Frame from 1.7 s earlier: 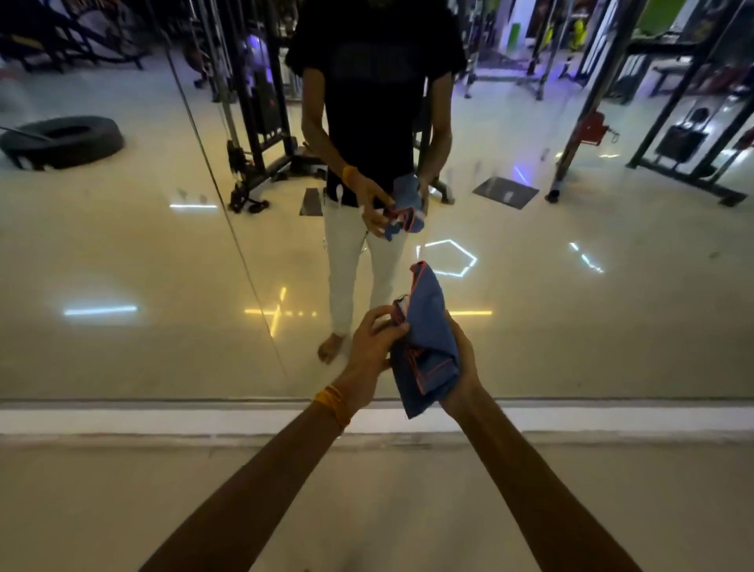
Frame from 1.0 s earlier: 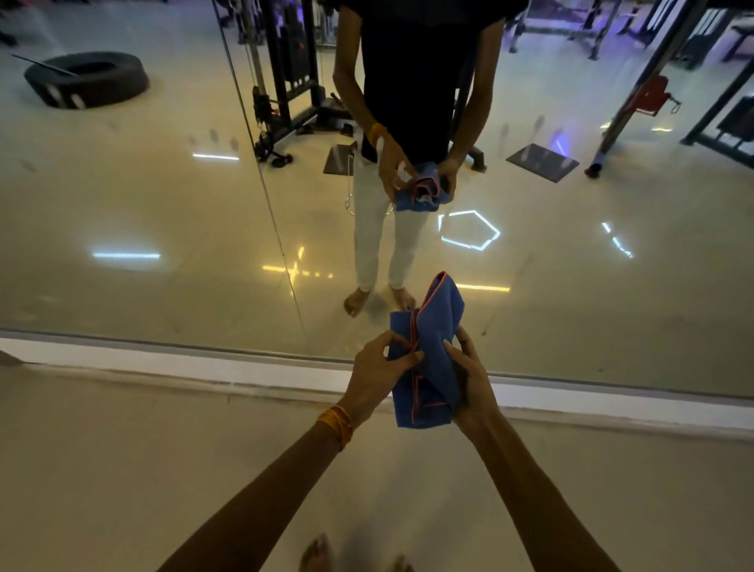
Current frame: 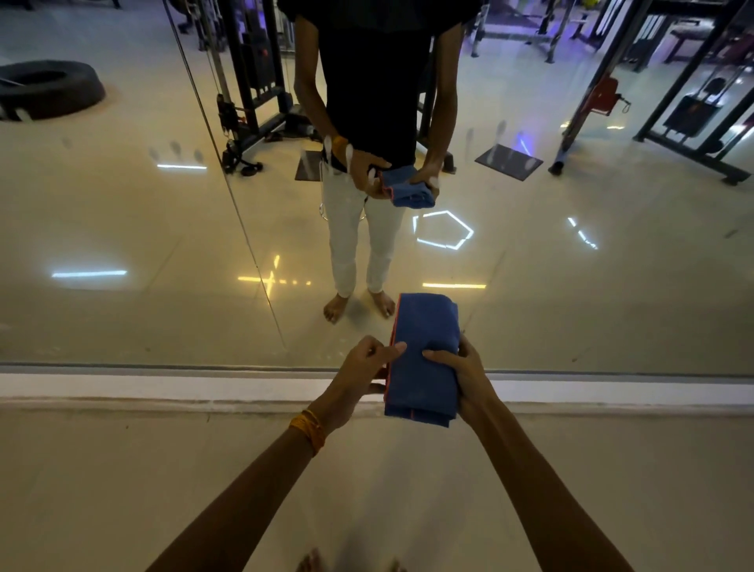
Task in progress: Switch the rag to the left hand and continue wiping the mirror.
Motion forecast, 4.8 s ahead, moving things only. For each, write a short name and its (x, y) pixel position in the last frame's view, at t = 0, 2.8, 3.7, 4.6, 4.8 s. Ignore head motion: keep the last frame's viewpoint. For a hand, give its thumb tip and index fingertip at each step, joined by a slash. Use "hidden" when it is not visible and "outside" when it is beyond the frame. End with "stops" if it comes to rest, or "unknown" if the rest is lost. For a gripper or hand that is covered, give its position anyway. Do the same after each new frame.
blue rag with red trim: (423, 357) outside (438, 8) (472, 145) (497, 69)
left hand: (408, 347)/(396, 350) outside (470, 48)/outside (489, 176)/(505, 132) (511, 97)/(532, 36)
right hand: (422, 356)/(419, 337) outside outside (575, 90)/(603, 37) (572, 115)/(597, 69)

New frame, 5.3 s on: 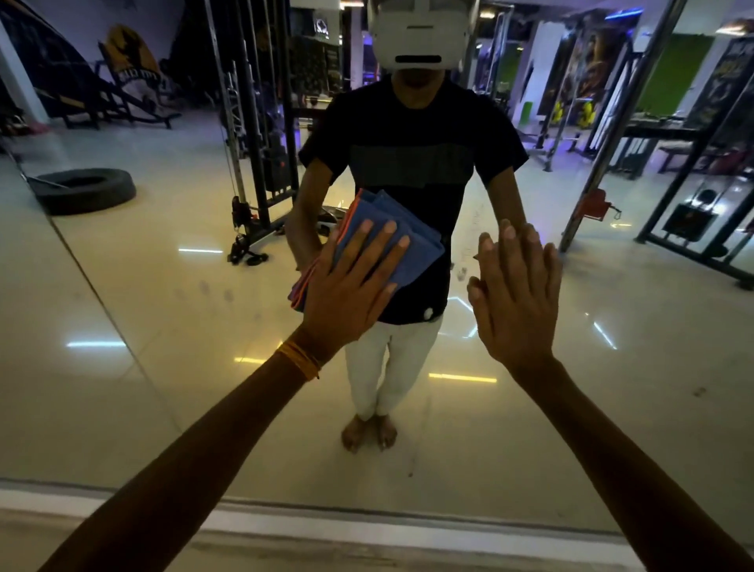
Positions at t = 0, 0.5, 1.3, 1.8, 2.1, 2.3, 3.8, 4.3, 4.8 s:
blue rag with red trim: (370, 254) (406, 227) (410, 257) (272, 255) (323, 288) (214, 258) (409, 369) (382, 299) (282, 257)
left hand: (394, 280)/(392, 234) (435, 255)/(431, 201) (426, 269)/(422, 228) (278, 245)/(231, 224) (336, 292)/(308, 255) (226, 250)/(177, 224) (411, 387)/(446, 362) (396, 319)/(414, 291) (298, 269)/(293, 232)
right hand: (475, 274)/(497, 234) (512, 282)/(525, 243) (508, 272)/(520, 230) (445, 257)/(451, 212) (437, 260)/(443, 216) (438, 268)/(453, 224) (515, 298)/(528, 263) (481, 283)/(485, 242) (413, 265)/(420, 222)

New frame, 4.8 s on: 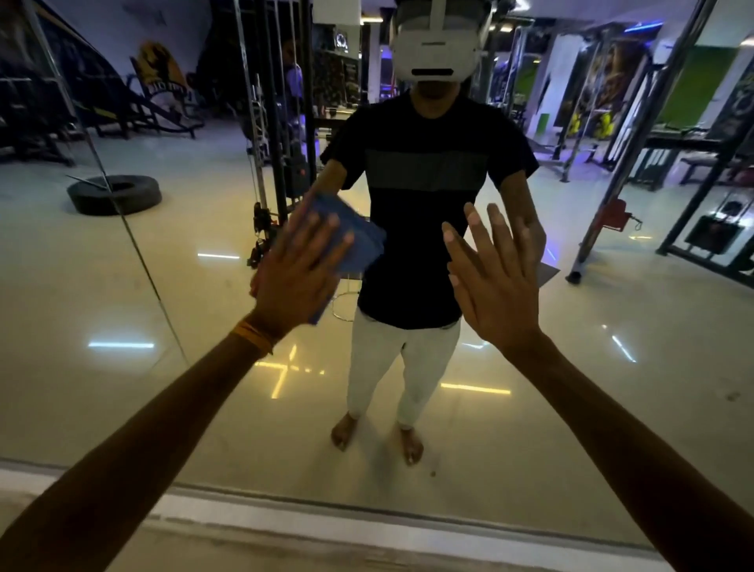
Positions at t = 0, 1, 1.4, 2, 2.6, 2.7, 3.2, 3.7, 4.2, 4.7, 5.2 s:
blue rag with red trim: (328, 250) (233, 206) (245, 236) (270, 289) (229, 270) (168, 215) (90, 100) (62, 43) (92, 25) (177, 67) (302, 207)
left hand: (340, 263)/(341, 226) (258, 231)/(243, 184) (271, 254)/(260, 218) (294, 320)/(302, 296) (254, 292)/(249, 255) (193, 220)/(166, 172) (98, 75)/(45, 25) (70, 16)/outside (132, 12)/outside (215, 76)/outside (330, 227)/(321, 175)
right hand: (449, 261)/(458, 220) (366, 250)/(381, 213) (358, 259)/(366, 224) (352, 264)/(362, 224) (312, 247)/(311, 207) (311, 232)/(313, 189) (307, 195)/(309, 145) (301, 128)/(298, 64) (303, 121)/(302, 60) (358, 92)/(371, 20) (379, 167)/(373, 118)

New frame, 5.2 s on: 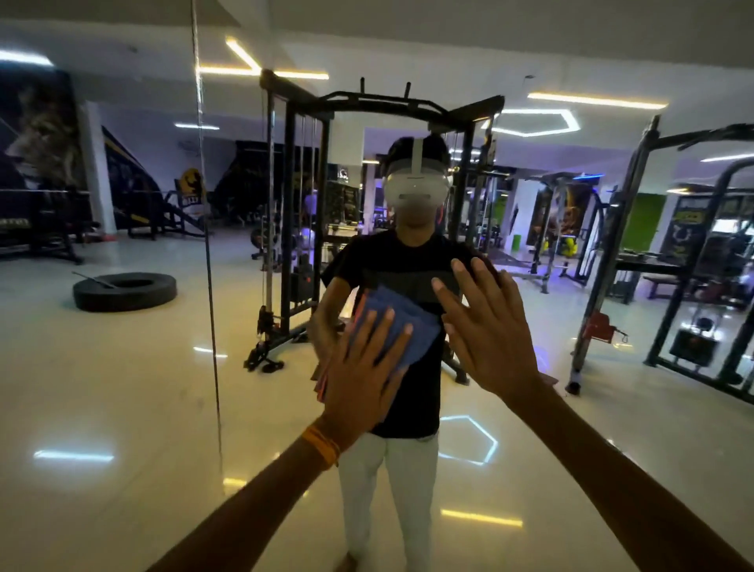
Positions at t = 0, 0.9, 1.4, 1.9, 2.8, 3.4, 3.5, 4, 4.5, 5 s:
blue rag with red trim: (383, 342) (299, 432) (294, 440) (290, 448) (176, 367) (279, 377) (287, 431) (273, 442) (226, 399) (186, 408)
left hand: (405, 360)/(402, 317) (300, 415)/(258, 420) unknown
right hand: (451, 313)/(446, 276) (388, 367)/(380, 333) (393, 370)/(384, 336) (386, 378)/(379, 347) (349, 363)/(355, 326) (377, 373)/(373, 340) (376, 378)/(375, 347) (363, 392)/(368, 359) (331, 384)/(331, 351) (277, 364)/(278, 329)

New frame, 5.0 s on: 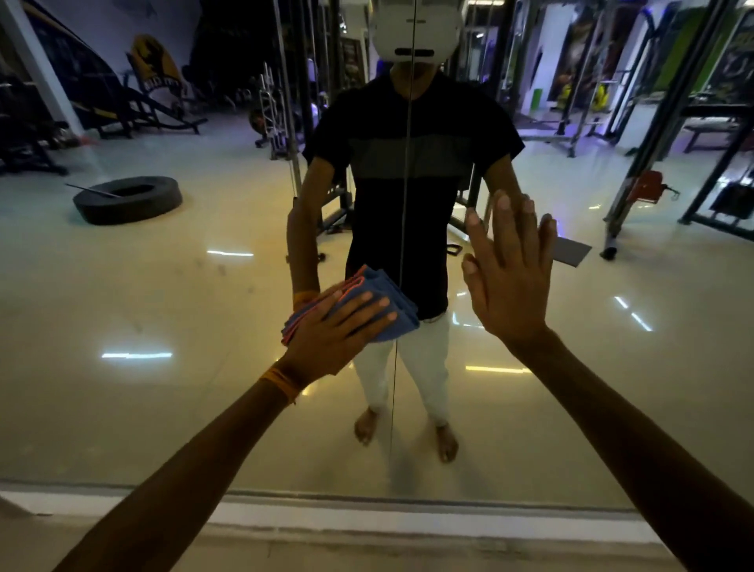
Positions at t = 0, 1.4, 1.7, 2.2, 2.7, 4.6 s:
blue rag with red trim: (355, 308) (344, 337) (331, 223) (375, 244) (434, 255) (195, 338)
left hand: (365, 327)/(386, 304) (356, 353)/(374, 325) (363, 241)/(348, 190) (404, 263)/(401, 219) (454, 279)/(476, 240) (164, 334)/(139, 352)
right hand: (467, 250)/(482, 206) (448, 268)/(462, 230) (446, 268)/(459, 228) (484, 253)/(502, 211) (539, 248)/(560, 210) (340, 259)/(326, 217)

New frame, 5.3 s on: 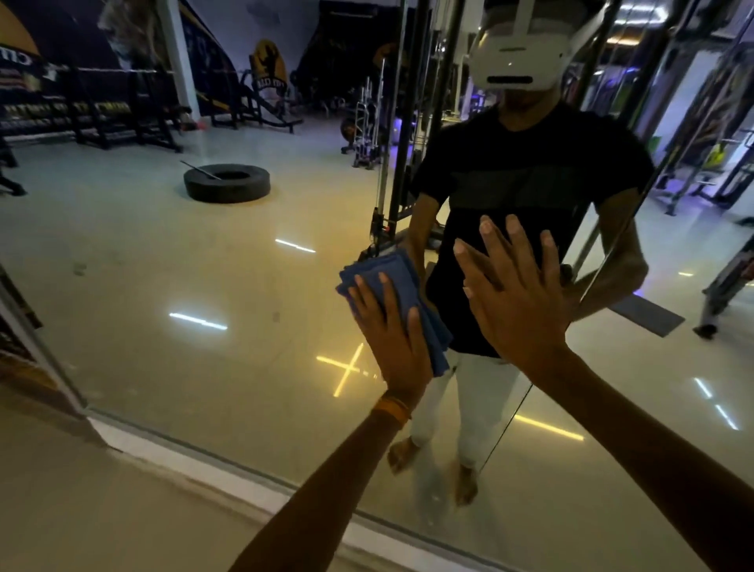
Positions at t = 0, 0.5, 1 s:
blue rag with red trim: (395, 310) (361, 279) (364, 262)
left hand: (410, 306)/(373, 275) (394, 271)/(355, 234) (382, 261)/(361, 216)
right hand: (469, 275)/(470, 234) (477, 259)/(479, 214) (476, 216)/(478, 168)

